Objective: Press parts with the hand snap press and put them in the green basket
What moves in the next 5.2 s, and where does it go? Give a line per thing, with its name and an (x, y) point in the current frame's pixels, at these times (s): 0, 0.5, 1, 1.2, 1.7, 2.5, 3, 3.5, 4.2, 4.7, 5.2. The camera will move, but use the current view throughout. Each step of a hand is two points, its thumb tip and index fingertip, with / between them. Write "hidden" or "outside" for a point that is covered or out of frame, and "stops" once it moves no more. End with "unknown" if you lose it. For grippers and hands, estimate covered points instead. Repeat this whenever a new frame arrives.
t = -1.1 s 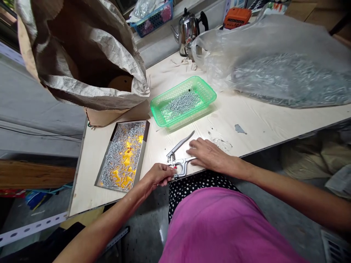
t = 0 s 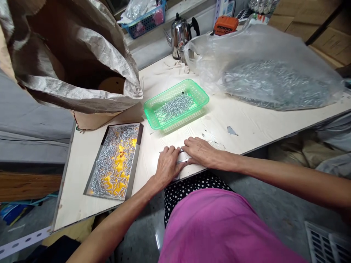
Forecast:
silver hand snap press: (181, 159) (180, 162) (171, 168) (170, 167) (169, 166) (171, 168) (171, 168) (170, 168) (170, 166) (171, 164) (172, 167)
left hand: (187, 160)/(181, 152) (185, 166)/(180, 153) (163, 175)/(159, 177) (160, 173)/(157, 172) (154, 174)/(157, 174) (116, 156)/(119, 157) (118, 156)/(124, 155) (118, 155)/(122, 155) (163, 171)/(161, 176) (168, 173)/(161, 181) (171, 176)/(164, 182)
right hand: (186, 160)/(186, 152) (186, 165)/(184, 154) (182, 146)/(183, 148) (182, 145)/(182, 147) (181, 145)/(182, 146) (183, 145)/(181, 148) (182, 145)/(181, 148) (182, 145)/(181, 148) (181, 144)/(182, 146) (177, 140)/(178, 143) (185, 167)/(175, 146)

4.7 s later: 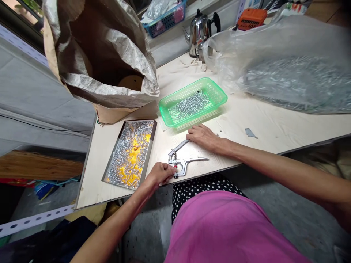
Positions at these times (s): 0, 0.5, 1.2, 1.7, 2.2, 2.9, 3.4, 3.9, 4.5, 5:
silver hand snap press: (183, 161) (184, 164) (185, 162) (193, 158) (185, 153) (173, 155) (170, 165) (175, 162) (177, 160) (178, 162)
small metal pin: hidden hidden hidden hidden hidden hidden hidden (147, 160) (170, 168) (171, 170)
left hand: (180, 169)/(173, 176) (183, 173)/(176, 178) (179, 165)/(176, 169) (195, 164)/(191, 150) (188, 156)/(183, 141) (168, 180)/(171, 177) (128, 163)/(131, 163) (146, 162)/(148, 162) (171, 166)/(170, 171) (175, 170)/(170, 176)
right hand: (190, 138)/(191, 141) (197, 165)/(188, 144) (200, 163)/(187, 148) (200, 161)/(199, 149) (194, 157)/(189, 139) (170, 171)/(173, 173) (173, 112)/(173, 106) (189, 160)/(191, 161) (192, 158)/(192, 161) (193, 160)/(193, 164)

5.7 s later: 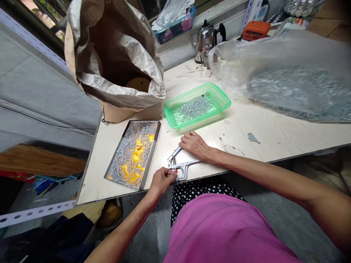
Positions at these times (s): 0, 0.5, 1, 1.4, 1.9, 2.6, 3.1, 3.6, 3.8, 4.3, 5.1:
silver hand snap press: (182, 164) (183, 163) (184, 163) (184, 163) (183, 160) (189, 154) (179, 159) (175, 159) (174, 159) (177, 164) (181, 161)
left hand: (176, 174)/(174, 179) (178, 174)/(174, 178) (178, 173)/(175, 180) (178, 173)/(176, 179) (183, 169)/(181, 168) (195, 154)/(192, 154) (207, 173)/(203, 160) (188, 196)/(189, 193) (135, 165)/(137, 165) (130, 159)/(133, 160) (174, 166)/(173, 170)
right hand: (182, 144)/(183, 146) (183, 144)/(183, 145) (185, 146)/(184, 147) (196, 169)/(186, 141) (194, 164)/(194, 153) (194, 153)/(197, 154) (194, 137)/(196, 138) unknown

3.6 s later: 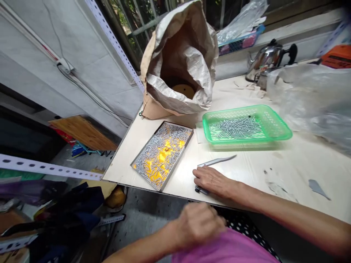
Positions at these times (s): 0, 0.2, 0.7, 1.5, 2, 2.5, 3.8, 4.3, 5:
silver hand snap press: (207, 173) (206, 173) (208, 179) (212, 177) (213, 178) (213, 181) (220, 179) (222, 170) (210, 174)
left hand: (218, 221)/(218, 217) (164, 163)/(165, 164) (158, 155)/(159, 157) (203, 179)/(199, 183) (205, 184)/(200, 189) (205, 188)/(200, 191) (224, 187)/(226, 166) (226, 174)/(222, 171) (251, 209)/(243, 188)

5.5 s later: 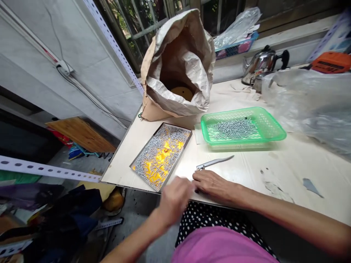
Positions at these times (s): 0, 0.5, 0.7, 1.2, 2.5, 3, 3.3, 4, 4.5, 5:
silver hand snap press: (207, 169) (209, 180) (208, 178) (211, 178) (212, 179) (212, 180) (211, 180) (212, 181) (222, 181) (223, 173)
small metal pin: hidden hidden (173, 159) (194, 176) (202, 184) (201, 186) (202, 187) (202, 189) hidden hidden
left hand: (192, 191)/(195, 189) (159, 155)/(160, 158) (173, 160)/(174, 162) (191, 179)/(194, 179) (209, 184)/(198, 187) (208, 189)/(197, 189) (208, 191)/(198, 191) (208, 191)/(199, 195) (222, 189)/(225, 169) (225, 179)/(219, 175)
right hand: (198, 186)/(198, 190) (227, 150)/(224, 147) (222, 185)/(219, 184) (227, 185)/(223, 187) (227, 185)/(223, 186) (222, 180)/(221, 180) (214, 175)/(212, 161) (228, 188)/(221, 165) (231, 191)/(225, 166) (229, 176)/(229, 178)

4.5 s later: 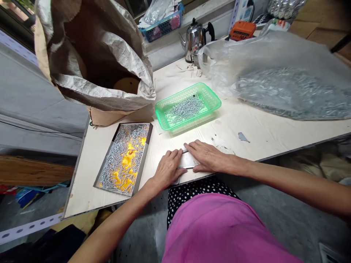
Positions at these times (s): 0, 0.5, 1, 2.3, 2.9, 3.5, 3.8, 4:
silver hand snap press: (184, 163) (184, 155) (172, 160) (169, 167) (174, 165) stops
small metal pin: hidden hidden hidden hidden (128, 160) (166, 170) stops
left hand: (186, 169)/(185, 151) (187, 159)/(182, 158) (198, 173)/(194, 159) (127, 165)/(131, 166) (128, 163)/(131, 163) (166, 169)/(165, 173) (169, 169)/(165, 176) (172, 169)/(163, 179)
right hand: (193, 168)/(183, 149) (189, 156)/(190, 157) (189, 144)/(188, 143) (173, 149)/(174, 149) (185, 164)/(186, 166) (187, 163)/(186, 165) stops

